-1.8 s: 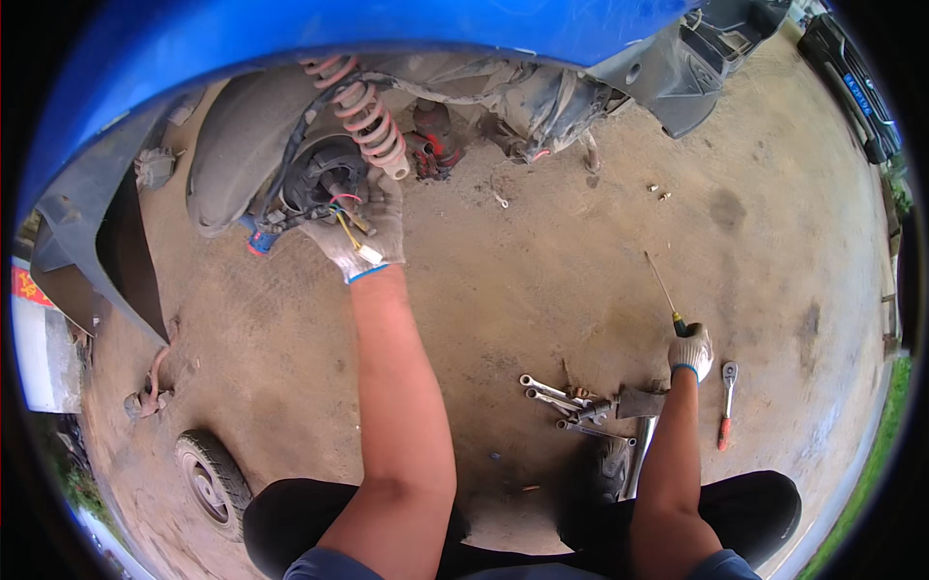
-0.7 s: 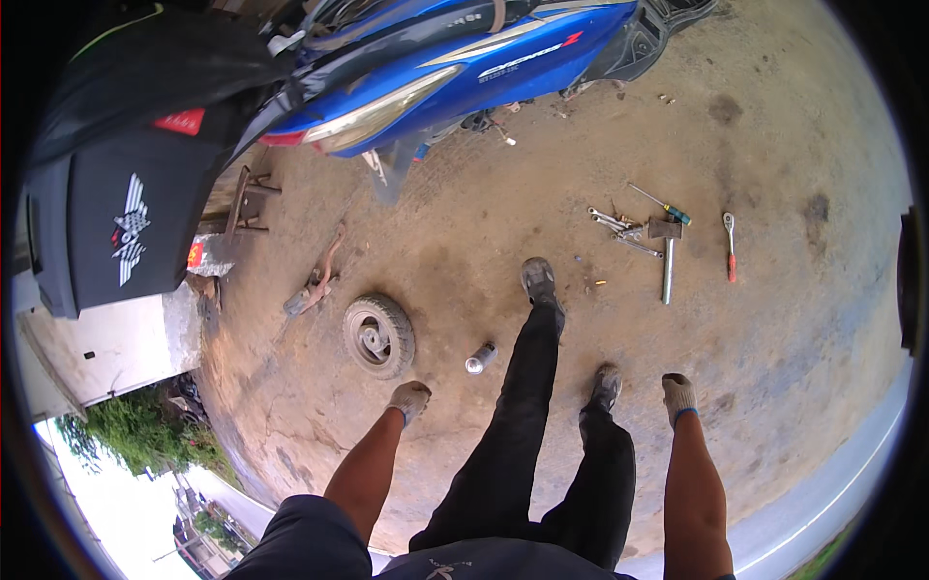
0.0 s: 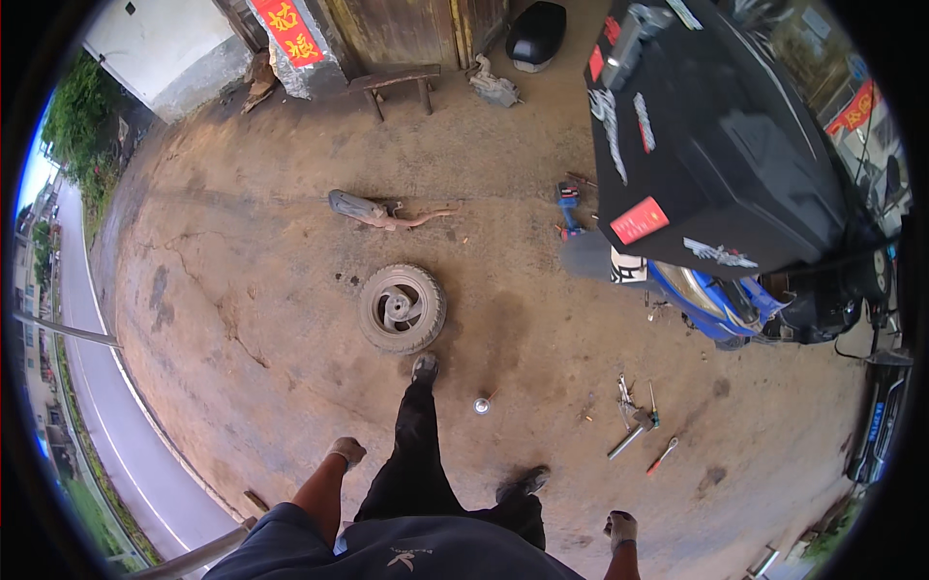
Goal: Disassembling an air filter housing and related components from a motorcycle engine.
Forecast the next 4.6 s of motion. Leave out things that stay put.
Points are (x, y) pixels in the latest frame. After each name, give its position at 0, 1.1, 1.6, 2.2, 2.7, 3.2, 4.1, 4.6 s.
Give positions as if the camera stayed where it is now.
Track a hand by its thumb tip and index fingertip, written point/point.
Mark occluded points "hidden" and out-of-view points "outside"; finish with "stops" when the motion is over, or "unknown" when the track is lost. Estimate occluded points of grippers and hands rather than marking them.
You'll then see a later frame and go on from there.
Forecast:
long red-handled screwdriver: hidden (593, 195) (593, 195) (593, 195) (598, 191) (629, 179) (692, 154) (692, 154)
blue cordless impact wrench: (569, 210) (569, 210) (569, 210) (569, 210) (559, 219) (581, 206) (671, 153) (675, 156)
left hand: (364, 452)/(360, 455) (324, 228)/(326, 232) (413, 64)/(408, 67) (639, 90)/(638, 90) (611, 191)/(611, 196) (638, 180)/(637, 184) (679, 140)/(681, 138) (645, 186)/(643, 191)
right hand: (611, 513)/(612, 511) (543, 173)/(551, 186) (592, 172)/(583, 176) (529, 173)/(523, 176) (563, 214)/(548, 225) (585, 207)/(580, 218) (674, 153)/(675, 158) (594, 220)/(592, 228)

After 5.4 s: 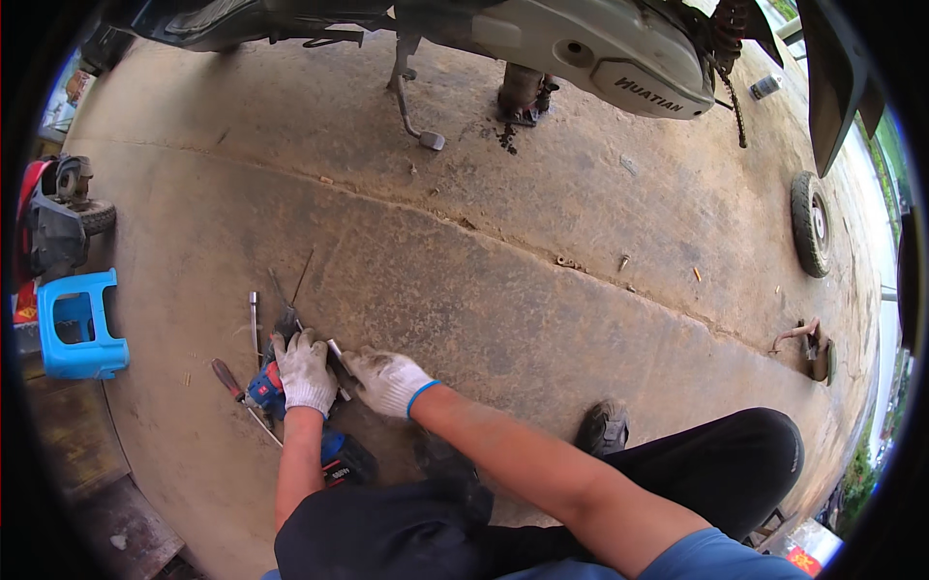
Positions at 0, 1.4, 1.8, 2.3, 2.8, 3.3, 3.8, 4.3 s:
red bottle jack: (524, 93) (524, 93) (524, 93) (540, 130) (543, 146) (500, 133) (515, 130) (507, 132)
scooter engine with transmission case and fender: (595, 51) (595, 51) (595, 51) (595, 51) (631, 67) (588, 48) (585, 41) (581, 41)
left hand: (320, 362)/(317, 346) (334, 379)/(317, 371) (345, 264)/(335, 270) (507, 129)/(504, 148) (497, 118)/(496, 136) (496, 123)/(504, 132) (497, 113)/(509, 119) (499, 110)/(502, 119)
right hand: (357, 379)/(351, 356) (715, 377)/(704, 332) (654, 379)/(641, 328) (725, 262)/(719, 221) (703, 80)/(673, 84) (701, 81)/(667, 86) (697, 79)/(664, 83) (690, 77)/(659, 83)

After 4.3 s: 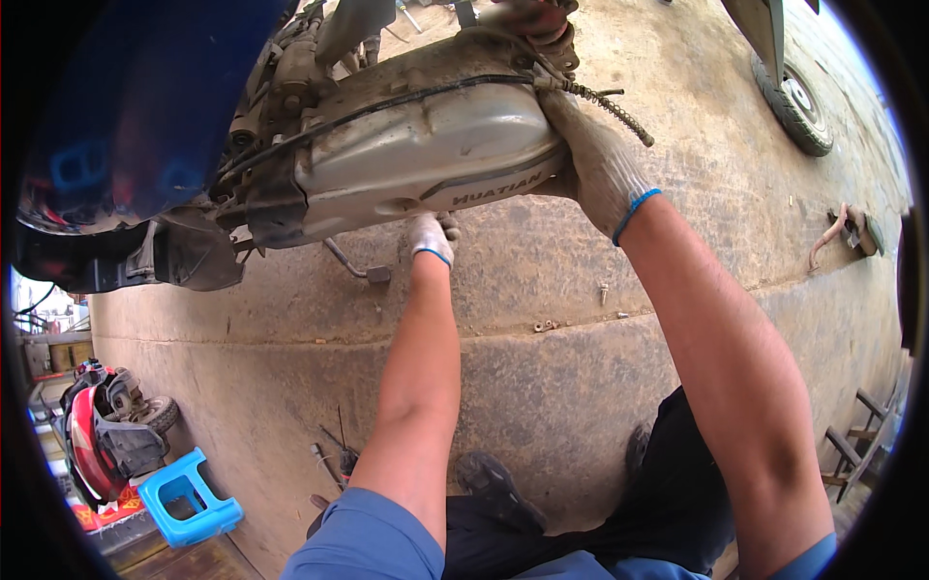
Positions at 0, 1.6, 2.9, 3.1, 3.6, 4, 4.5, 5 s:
red bottle jack: (440, 222) hidden hidden hidden hidden (414, 231) (414, 231) (423, 230)
scooter engine with transmission case and fender: (414, 145) (439, 138) (396, 159) (406, 155) (415, 143) (423, 132) (420, 155) (410, 166)
left hand: (427, 198)/(435, 203) (336, 197)/(372, 171) (346, 200)/(345, 198) (347, 202)/(359, 196) (363, 194)/(403, 179) (409, 226)/(402, 216) (413, 162)/(396, 151) (383, 189)/(379, 180)
right hand: (548, 92)/(529, 111) (529, 104)/(549, 154) (509, 29)/(506, 26) (532, 49)/(525, 39) (549, 45)/(538, 40) (552, 35)/(543, 32) (557, 50)/(547, 52) (554, 60)/(542, 64)

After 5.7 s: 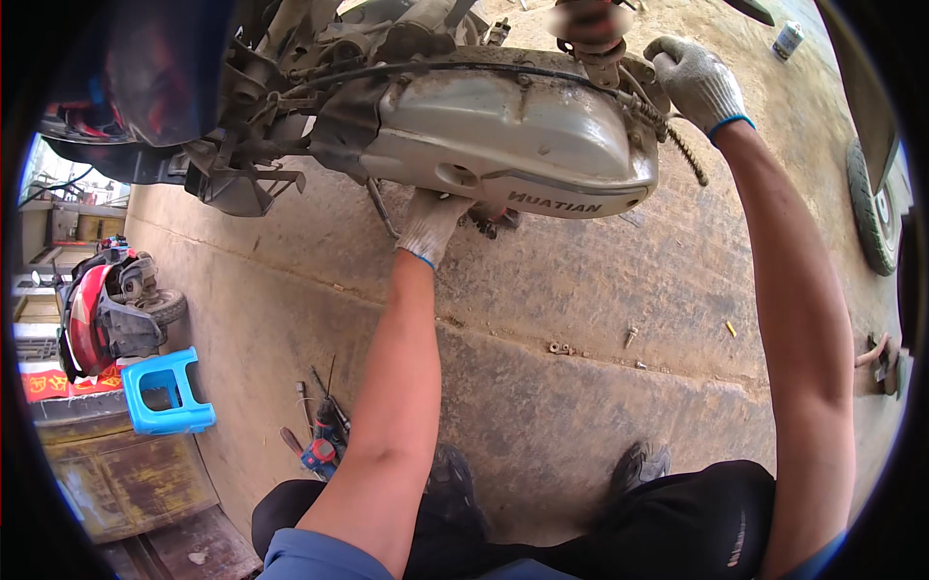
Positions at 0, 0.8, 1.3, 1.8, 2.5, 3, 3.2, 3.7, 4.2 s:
red bottle jack: (491, 216) (494, 288) (507, 299) (477, 314) (307, 333) stops
scooter engine with transmission case and fender: (493, 128) (506, 137) (526, 141) (537, 151) (555, 152) (550, 146) (558, 153) (548, 157) (548, 157)
black brake cable: (508, 68) (508, 68) (508, 68) (508, 68) (508, 68) (508, 68) (508, 68) (476, 231) (395, 192)
left hand: (479, 164)/(480, 154) (498, 301)/(469, 261) (506, 298)/(480, 261) (470, 317)/(456, 278) (299, 332)/(285, 330) (358, 215)/(352, 215) (443, 69)/(425, 72) (482, 131)/(460, 99) (242, 144)/(239, 140)
right hand: (677, 63)/(670, 59) (672, 132)/(681, 132) (706, 156)/(709, 156) (713, 151)/(720, 153) (744, 188)/(747, 190) (737, 194)/(740, 195) (733, 194)/(736, 196) (735, 225)/(743, 227) (365, 86)/(349, 74)

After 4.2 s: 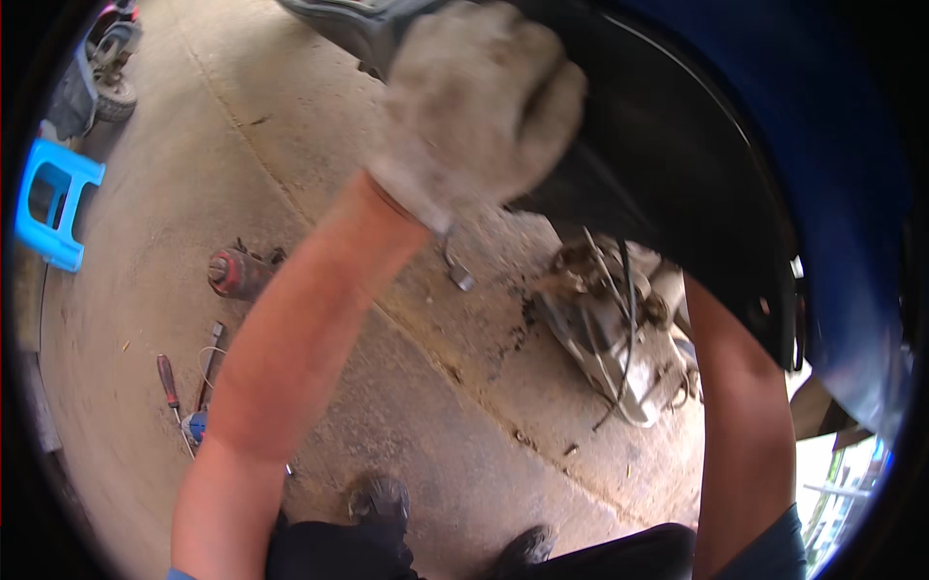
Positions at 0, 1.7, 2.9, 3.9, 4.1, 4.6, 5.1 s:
scooter engine with transmission case and fender: (617, 319) (617, 319) (677, 356) (720, 524) (720, 524) (720, 524) (709, 547)
right hand: (607, 143)/(601, 112) (625, 387)/(634, 347) (674, 397)/(675, 396) (690, 546)/(692, 542) (667, 551)/(670, 548) (635, 558)/(631, 553) (645, 540)/(622, 525)

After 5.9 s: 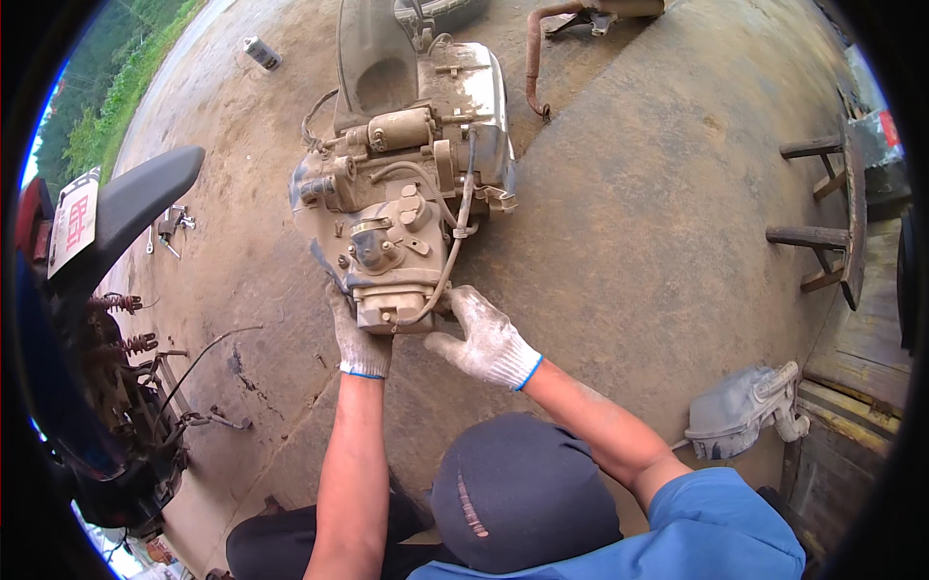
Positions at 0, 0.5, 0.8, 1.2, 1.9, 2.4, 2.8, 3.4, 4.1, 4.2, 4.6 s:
scooter engine with transmission case and fender: (399, 174) (405, 176) (404, 177) (407, 180) (403, 174) (373, 182) (328, 185) (289, 192) (308, 190) stops
left hand: (331, 286)/(367, 265) (355, 286)/(376, 258) (352, 286)/(372, 257) (336, 283)/(354, 255) (319, 284)/(336, 257) (316, 265)/(339, 256) (345, 232)/(329, 234) (347, 231)/(328, 233) (355, 229)/(336, 234) stops
right hand: (436, 338)/(445, 301) (481, 295)/(496, 265) (509, 229)/(532, 193) (502, 235)/(515, 210) (502, 242)/(499, 229) (473, 145)/(480, 121) (423, 202)/(442, 156) (417, 168)/(434, 150) (454, 176)/(456, 167) stops

